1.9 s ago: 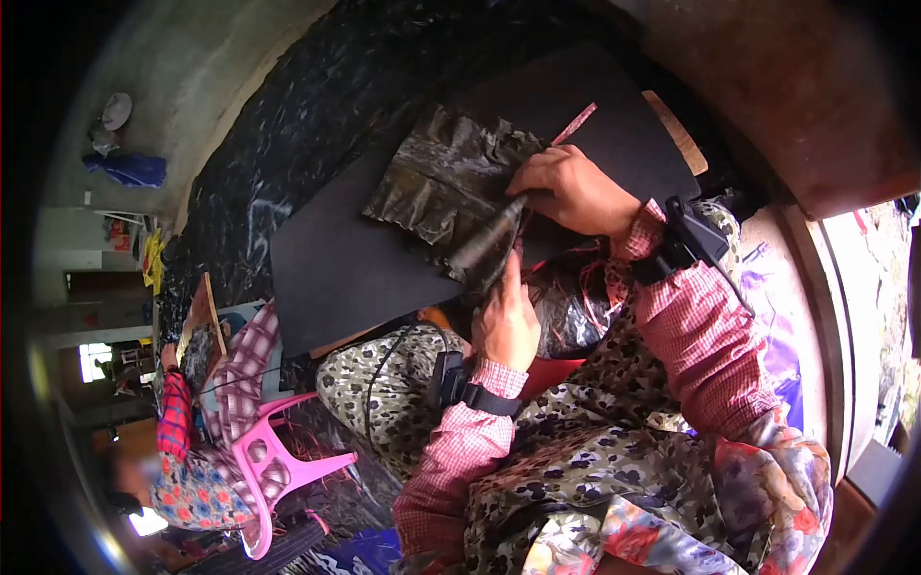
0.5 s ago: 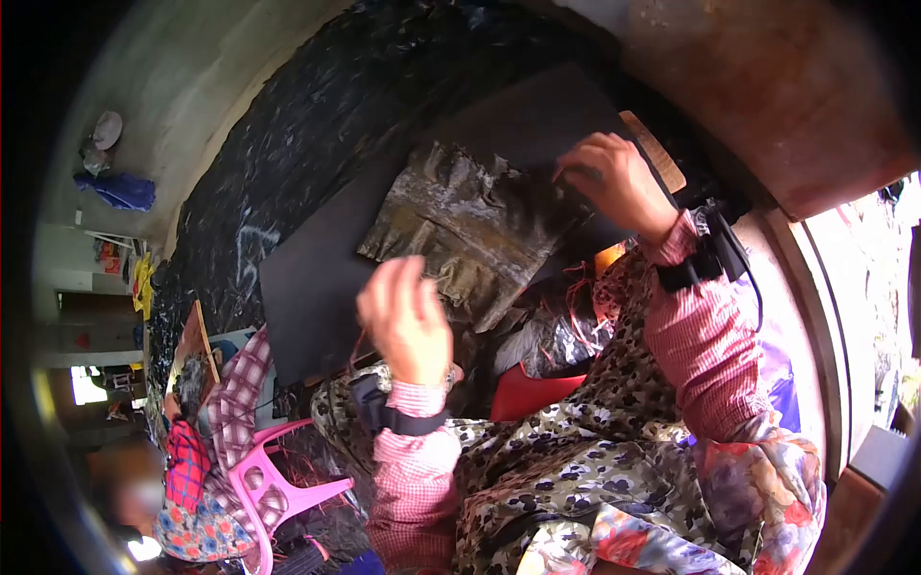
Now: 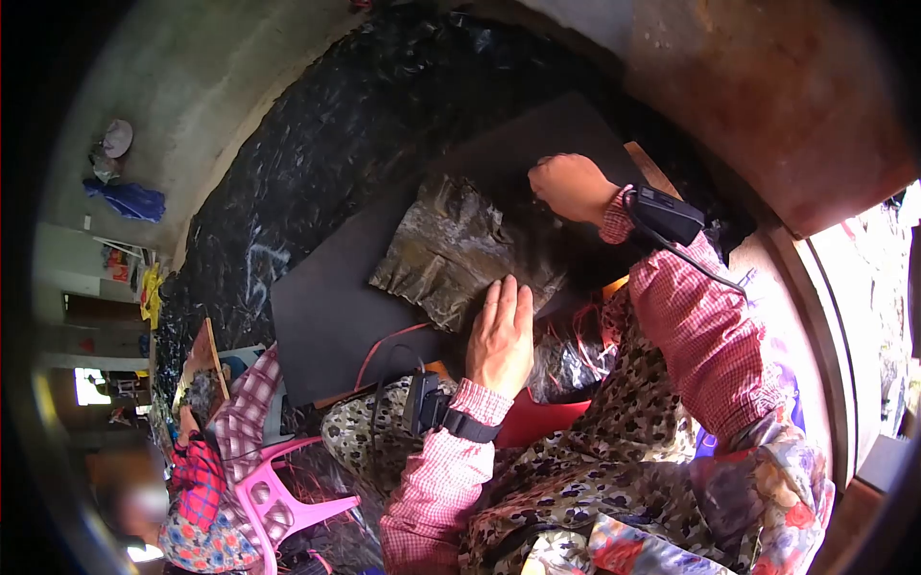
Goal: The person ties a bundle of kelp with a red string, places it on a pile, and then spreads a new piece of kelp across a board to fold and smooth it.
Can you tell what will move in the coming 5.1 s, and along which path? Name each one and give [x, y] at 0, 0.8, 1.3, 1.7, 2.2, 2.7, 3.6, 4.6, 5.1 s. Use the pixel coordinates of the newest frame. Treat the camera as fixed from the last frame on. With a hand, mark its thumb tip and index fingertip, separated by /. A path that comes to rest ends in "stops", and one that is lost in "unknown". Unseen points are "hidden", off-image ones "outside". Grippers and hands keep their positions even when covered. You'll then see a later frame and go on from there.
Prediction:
folded kelp bundle: [463, 256] [480, 277] stops
red string: [391, 336] [516, 182] [520, 185] [516, 178] [401, 331] [385, 323] [376, 315] [446, 235] [453, 260]
left hand: [523, 326]/[523, 288] [421, 350]/[404, 330] [409, 326]/[406, 318] [435, 329]/[429, 325] [394, 324]/[391, 315] [385, 294]/[383, 298] [378, 233]/[379, 226] [472, 221]/[474, 219] [476, 265]/[468, 252]
right hand: [545, 192]/[542, 190] [553, 159]/[556, 152] [526, 168]/[525, 162] [522, 161]/[515, 152] [497, 153]/[482, 143] [548, 133]/[538, 127] [518, 148]/[507, 134] [484, 225]/[470, 215] [484, 236]/[483, 235]

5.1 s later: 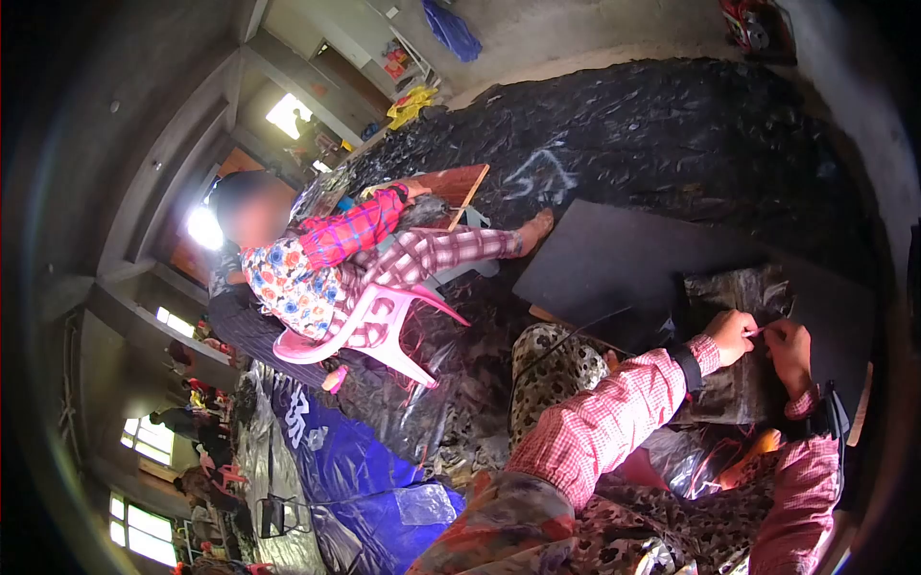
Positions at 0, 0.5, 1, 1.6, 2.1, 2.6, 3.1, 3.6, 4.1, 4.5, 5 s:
red string: [757, 331] [751, 309] [783, 324] [795, 328] [757, 318] [653, 291] [769, 351] [756, 338] [751, 335] [728, 341] [712, 336]
left hand: [749, 345]/[751, 332] [713, 317]/[719, 307] [647, 250]/[645, 243] [646, 258]/[647, 248] [721, 321]/[727, 313] [591, 243]/[596, 232] [773, 352]/[778, 343] [737, 346]/[741, 343] [741, 354]/[733, 357] [697, 339]/[696, 333] [665, 323]/[662, 309]
right hand: [769, 332]/[767, 331] [751, 332]/[744, 334] [780, 342]/[773, 344] [786, 341]/[779, 341] [759, 336]/[753, 334] [768, 344]/[762, 347] [748, 352]/[744, 349] [771, 338]/[758, 341] [757, 340]/[765, 339] [750, 355]/[759, 357] [746, 359]/[752, 355]

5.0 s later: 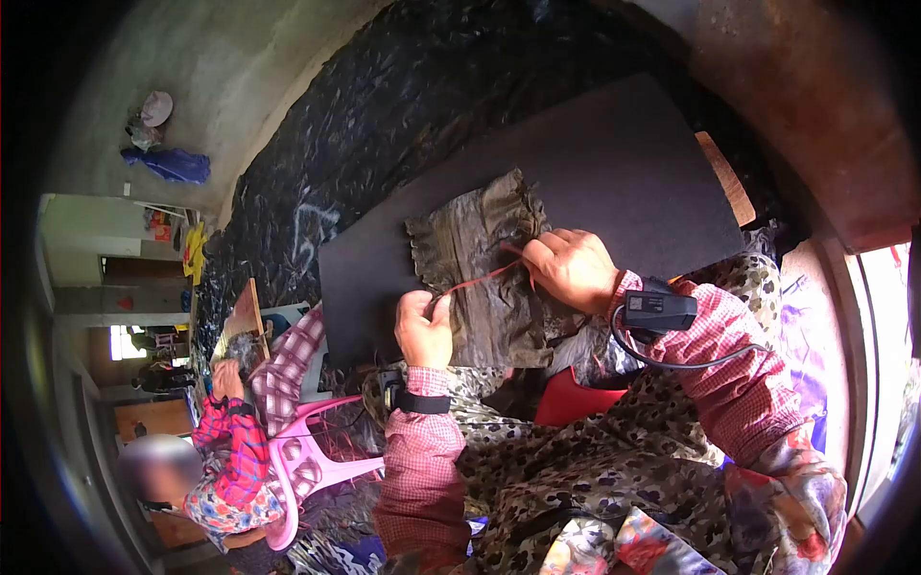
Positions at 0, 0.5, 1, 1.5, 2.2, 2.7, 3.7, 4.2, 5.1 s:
folded kelp bundle: [486, 273] [486, 273] [486, 273] [486, 273] [486, 273] [486, 273] [500, 283] [498, 232] [483, 235]
red string: [486, 276] [486, 279] [416, 306] [410, 284] [514, 233] [511, 235] [488, 259] [492, 211] [487, 228]
left hand: [442, 300]/[426, 293] [450, 315]/[437, 303] [391, 294]/[401, 291] [379, 258]/[392, 253] [509, 247]/[505, 254] [534, 278]/[533, 258] [535, 345]/[552, 319] [516, 292]/[512, 244] [472, 276]/[449, 252]
right hand: [534, 269]/[536, 261] [521, 256]/[533, 249] [550, 239]/[549, 232] [554, 226]/[554, 229] [521, 247]/[514, 243] [530, 229]/[528, 236] [530, 231]/[523, 242] [540, 195]/[532, 201] [534, 211]/[525, 214]

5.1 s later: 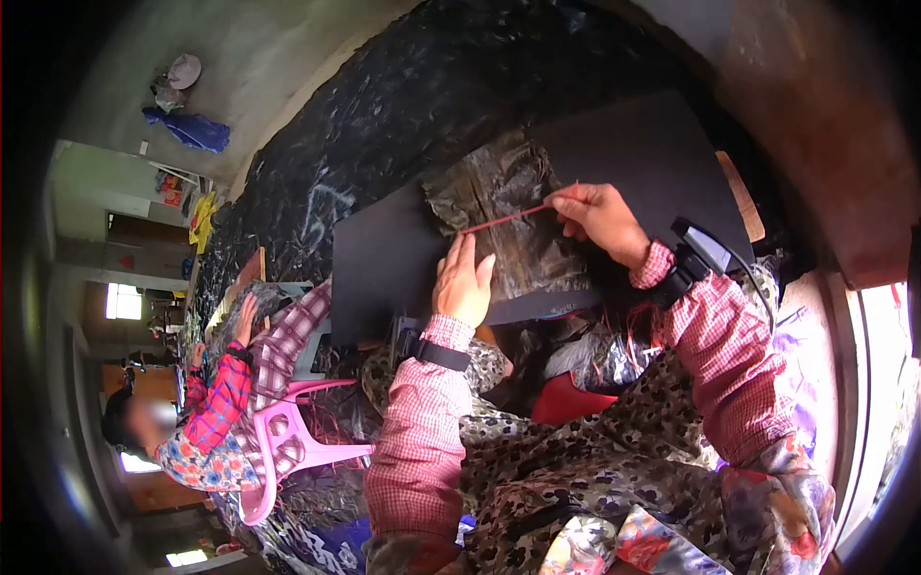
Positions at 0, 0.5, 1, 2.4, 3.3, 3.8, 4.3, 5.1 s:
folded kelp bundle: [507, 218] [507, 217] [509, 241] stops
red string: [507, 218] [498, 217] [381, 267] [427, 249] [424, 246] [571, 186] [567, 191] [534, 215]
left hand: [489, 260]/[469, 235] [478, 252]/[456, 227] [460, 266]/[428, 229] [407, 233]/[404, 235] [404, 224]/[402, 207] [445, 230]/[448, 223] [527, 217]/[527, 205] [541, 233]/[543, 223]
right hand: [557, 201]/[548, 205] [547, 201]/[543, 201] [543, 228]/[542, 207] [591, 224]/[574, 217] [573, 217]/[571, 220] [571, 199]/[568, 209] [570, 200]/[569, 211] [548, 230]/[538, 232]

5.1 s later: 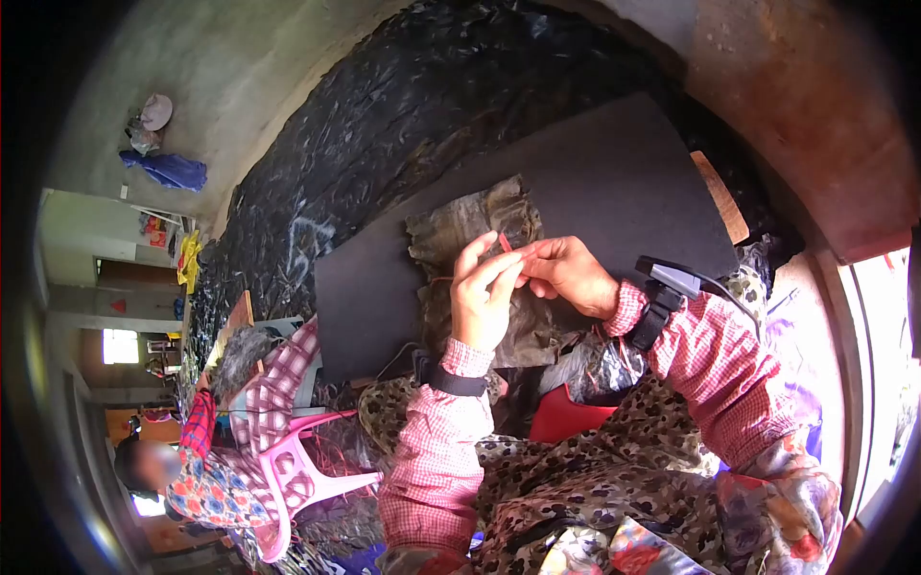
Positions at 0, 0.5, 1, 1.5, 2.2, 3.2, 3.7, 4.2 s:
red string: [507, 246] [516, 263] [501, 266] [528, 240] [517, 263] [524, 264] [519, 262] [536, 265]
left hand: [514, 268]/[516, 257] [514, 270]/[517, 251] [474, 282]/[473, 265] [400, 280]/[408, 269] [506, 269]/[509, 267] [513, 260]/[519, 259] [481, 261]/[480, 258] [508, 254]/[509, 259]
right hand: [521, 264]/[511, 267] [520, 260]/[506, 267] [523, 254]/[511, 258] [534, 251]/[525, 259] [528, 254]/[521, 268] [531, 262]/[537, 254] [573, 263]/[570, 258] [581, 261]/[578, 247]

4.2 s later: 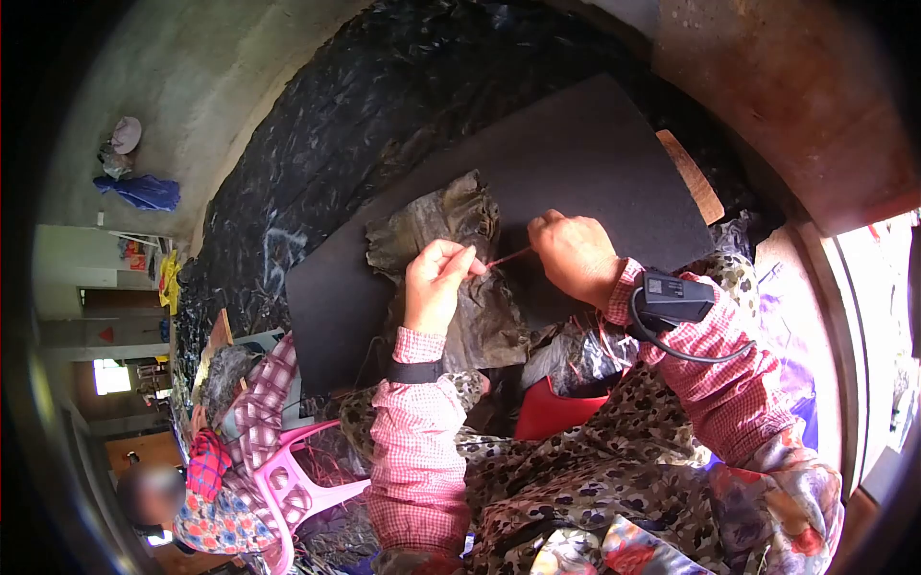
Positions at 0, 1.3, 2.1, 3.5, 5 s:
red string: [501, 260] [478, 258] [462, 233] [457, 253] [468, 249]
left hand: [469, 252]/[471, 257] [460, 252]/[469, 245] [449, 263]/[446, 251] [453, 258]/[453, 261] [450, 267]/[448, 259]
right hand: [549, 253]/[545, 238] [470, 264]/[471, 267] [469, 253]/[467, 258] [463, 257]/[458, 258] [466, 263]/[463, 263]

